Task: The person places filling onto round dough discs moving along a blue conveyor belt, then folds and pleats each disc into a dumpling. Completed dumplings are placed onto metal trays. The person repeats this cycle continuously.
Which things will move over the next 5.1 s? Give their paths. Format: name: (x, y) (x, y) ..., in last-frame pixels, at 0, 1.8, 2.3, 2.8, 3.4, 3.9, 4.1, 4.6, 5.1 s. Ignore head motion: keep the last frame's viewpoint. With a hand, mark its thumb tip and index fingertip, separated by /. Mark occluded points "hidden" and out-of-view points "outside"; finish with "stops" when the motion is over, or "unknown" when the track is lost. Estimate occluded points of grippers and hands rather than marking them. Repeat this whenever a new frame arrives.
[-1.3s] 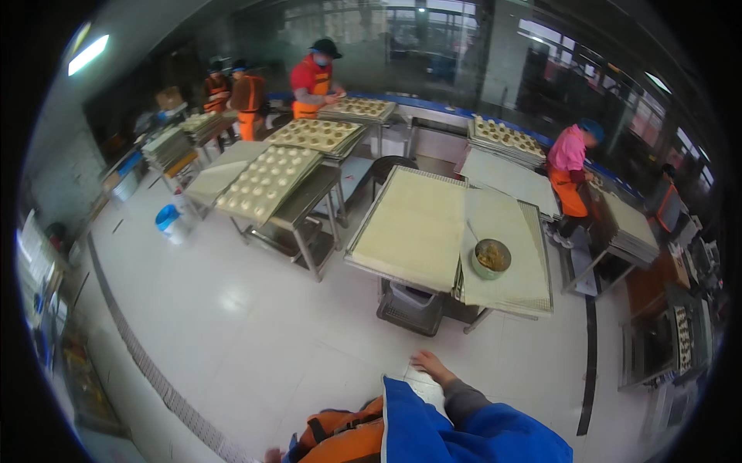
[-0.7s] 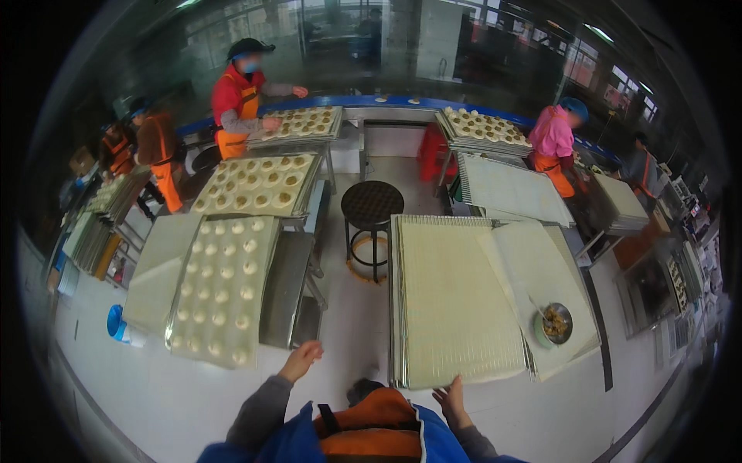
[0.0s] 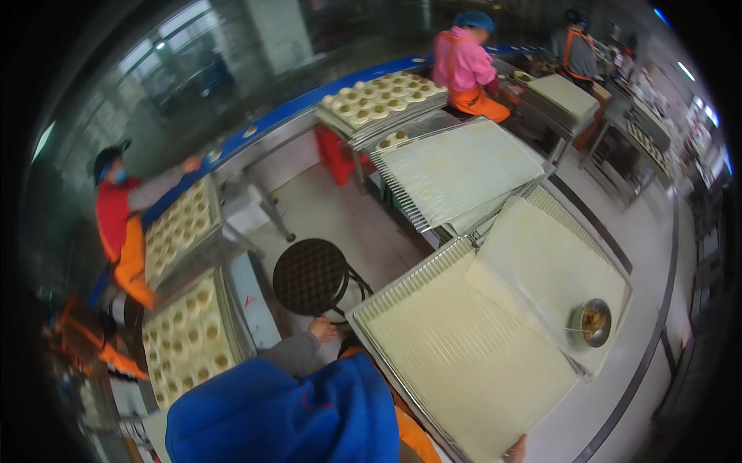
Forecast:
lined wire tray of filled dough discs: (383, 98) (383, 98) (374, 104) (378, 109) (380, 111) (385, 119) (388, 126) (390, 137) (407, 80)
dough disc with filling: hidden hidden (358, 23) (358, 23) (358, 23) (358, 23) (358, 23) (358, 23) (289, 52)
dough disc with filling: hidden hidden (357, 32) (357, 32) (357, 32) (357, 32) (357, 32) (357, 32) (273, 66)
left hand: (327, 315)/(330, 315) (316, 134)/(319, 137) (324, 120)/(324, 121) (326, 116)/(328, 122) (326, 112)/(331, 119) (332, 121)/(332, 127) (337, 124)/(338, 128) (313, 96)/(315, 99) (289, 84)/(289, 83)
right hand: (522, 431)/(514, 430) (382, 162)/(376, 165) (375, 155)/(378, 157) (377, 163)/(372, 167) (385, 150)/(383, 156) (377, 153)/(375, 160) (377, 158)/(376, 164) (370, 120)/(378, 125) (308, 72)/(307, 70)

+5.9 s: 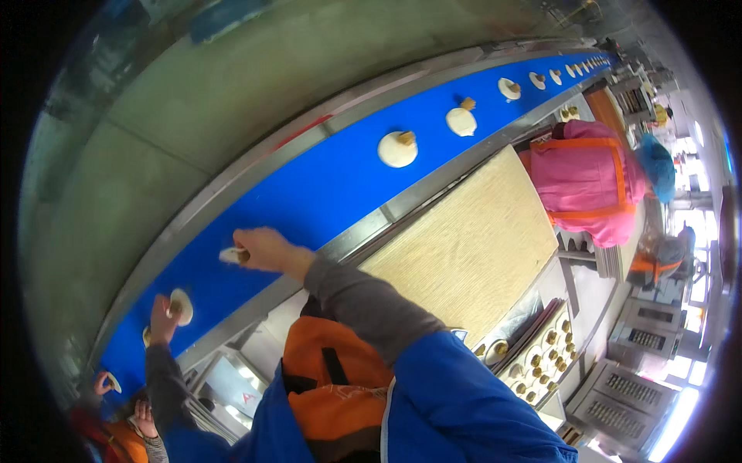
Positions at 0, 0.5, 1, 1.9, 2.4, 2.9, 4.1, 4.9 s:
dough disc with filling: (235, 255) (535, 173) (531, 197) (534, 214) stops
dough disc with filling: (180, 307) (393, 221) (512, 172) (515, 184) stops
dough disc with filling: (537, 80) (537, 80) (537, 80) (434, 129) (419, 155) (536, 228) (548, 242) (548, 242)
dough disc with filling: (509, 88) (509, 88) (509, 88) (361, 169) (296, 214) (467, 247) (558, 258) (555, 266)
dough disc with filling: hidden hidden hidden hidden (577, 96) (577, 96) (577, 96) (371, 188)
dough disc with filling: hidden hidden hidden (560, 95) (560, 95) (560, 95) (397, 161) (294, 239)
left hand: (177, 315)/(168, 303) (330, 240)/(337, 221) (516, 179)/(513, 164) (355, 162)/(349, 147) (280, 225)/(288, 202) (451, 241)/(458, 231) (405, 160)/(408, 140) (282, 242)/(273, 215)
right hand: (244, 264)/(241, 248) (531, 174)/(523, 168) (526, 201)/(529, 203) (438, 121)/(445, 117) (422, 154)/(427, 145) (546, 224)/(540, 219) (560, 248)/(572, 242) (368, 185)/(374, 167)

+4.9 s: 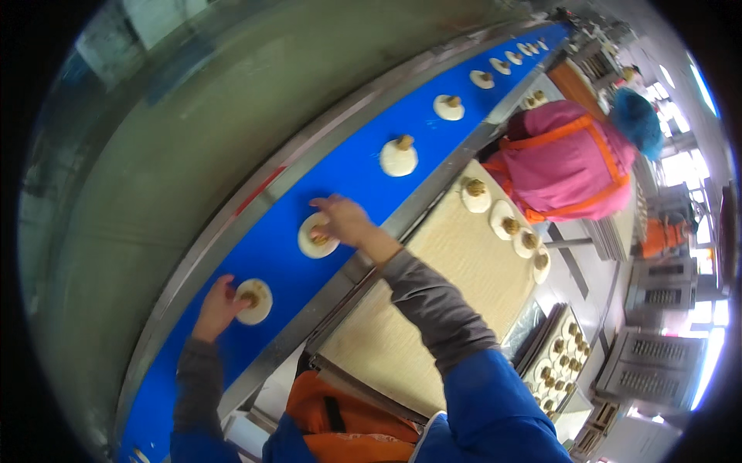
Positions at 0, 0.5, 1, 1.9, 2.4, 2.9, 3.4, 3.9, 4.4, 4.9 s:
dough disc with filling: (318, 235) (285, 281) (450, 215) (456, 217) stops
dough disc with filling: (253, 301) (214, 358) (388, 271) (433, 243) stops
dough disc with filling: (500, 66) (500, 66) (500, 66) (500, 66) (370, 172) (302, 226) (408, 273) stops
dough disc with filling: (482, 79) (482, 79) (482, 79) (355, 183) (302, 238) (247, 295) (333, 323) (394, 313) (385, 312) (385, 312)
dough disc with filling: hidden hidden (487, 72) (487, 72) (487, 72) (487, 72) (487, 72) (487, 72) (352, 190) (297, 246)
dough disc with filling: hidden hidden (448, 100) (448, 100) (448, 100) (448, 100) (448, 100) (448, 100) (301, 226) (246, 289)
left hand: (246, 304)/(233, 279) (217, 365)/(207, 340) (389, 272)/(390, 251) (357, 179)/(346, 160) (292, 244)/(286, 222) (243, 306)/(234, 286) (323, 338)/(327, 307) (394, 318)/(393, 293) (315, 238)/(309, 218) (246, 294)/(236, 274)
right hand: (314, 232)/(317, 211) (275, 294)/(272, 263) (447, 209)/(455, 202) (452, 154)/(452, 141) (365, 176)/(375, 157) (304, 238)/(312, 211) (408, 278)/(417, 257) (416, 279)/(427, 255) (365, 186)/(357, 169) (298, 244)/(310, 226)

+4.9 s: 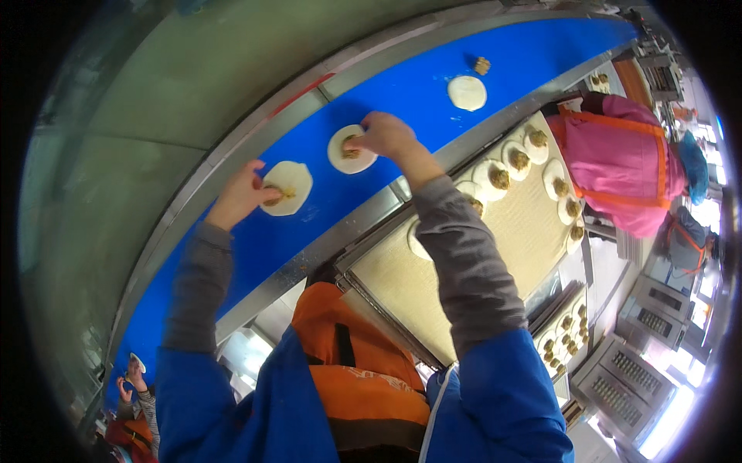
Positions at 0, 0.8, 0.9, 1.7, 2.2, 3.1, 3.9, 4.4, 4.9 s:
dough disc with filling: (351, 148) (540, 197) (531, 192) (535, 196) stops
dough disc with filling: (285, 188) (247, 275) (322, 280) (442, 242) stops
dough disc with filling: (467, 93) (467, 93) (467, 93) (247, 251) (208, 291) (533, 211) (548, 221) stops
left hand: (276, 197)/(268, 174) (226, 276)/(229, 247) (288, 284)/(295, 251) (236, 243)/(232, 240) (218, 281)/(210, 263) (386, 307)/(391, 299) (469, 375)/(470, 374) (487, 370)/(485, 366) (488, 378)/(486, 375)
right hand: (347, 149)/(361, 134) (537, 191)/(534, 183) (529, 189)/(534, 186) (250, 256)/(244, 245) (215, 295)/(204, 278) (527, 212)/(534, 216) (419, 412)/(418, 406) (384, 385)/(379, 385) (396, 407)/(392, 406)

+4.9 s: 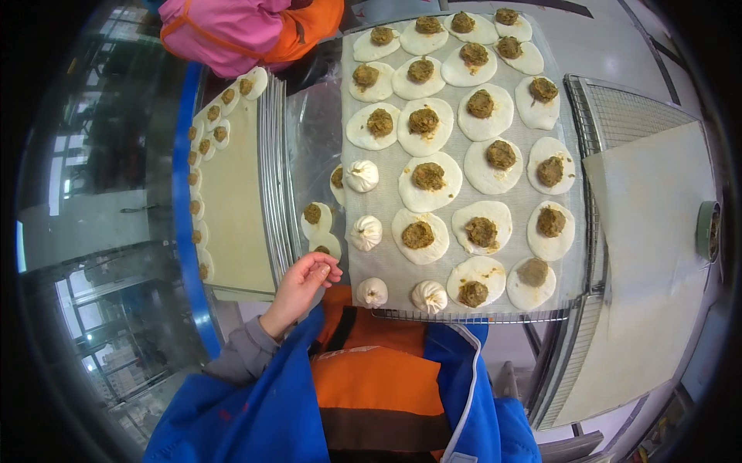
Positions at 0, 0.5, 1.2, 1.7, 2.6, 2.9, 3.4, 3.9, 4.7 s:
filled dough dumpling: (475, 284) (475, 284) (482, 273) (489, 289) (397, 340) (400, 346) (401, 350) (400, 351) (391, 348)
left hand: (326, 267)/(335, 263) (393, 300)/(398, 291) (436, 354)/(445, 337) (477, 294)/(496, 266) (409, 346)/(413, 327) (409, 349)/(415, 333) (408, 349)/(420, 323) (403, 342)/(414, 331) (395, 342)/(406, 327)
right hand: (493, 359)/(494, 361) (513, 331)/(514, 329) (503, 256)/(514, 254) (503, 293)/(509, 276) (423, 346)/(422, 345) (417, 349)/(414, 340) (411, 349)/(411, 340) (408, 352)/(404, 342) (405, 354)/(399, 339)

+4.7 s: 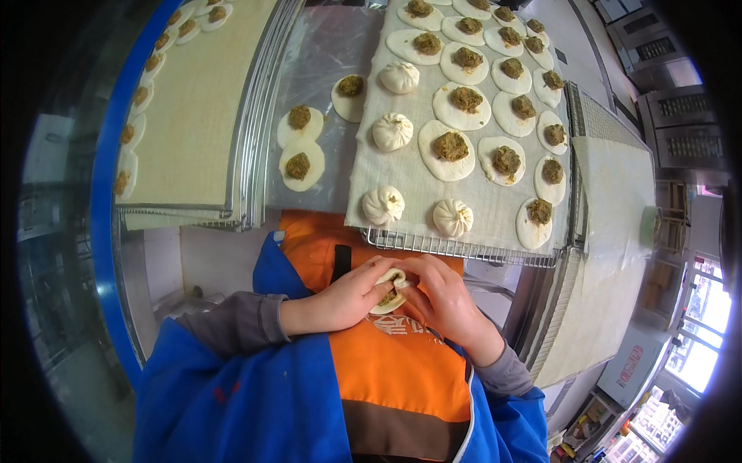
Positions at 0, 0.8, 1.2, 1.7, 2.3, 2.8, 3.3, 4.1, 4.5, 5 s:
filled dough dumpling: (387, 291) (383, 287) (376, 279) (375, 280) (373, 279) (370, 278) (385, 268) (389, 242) (409, 247) (415, 261)
left hand: (389, 285)/(402, 266) (374, 288)/(399, 264) (363, 279)/(388, 256) (370, 243)/(392, 255) (366, 249)/(394, 245) (364, 236)/(391, 266) (381, 225)/(404, 252) (366, 192)/(404, 224) (384, 194)/(425, 229) (385, 210)/(437, 238)
right hand: (406, 297)/(405, 274) (397, 291)/(397, 275) (392, 293)/(385, 271) (396, 293)/(384, 269) (396, 283)/(393, 271) (397, 295)/(391, 270) (398, 289)/(397, 264) (471, 159)/(473, 155) (448, 232)/(449, 230) (438, 286)/(456, 256)

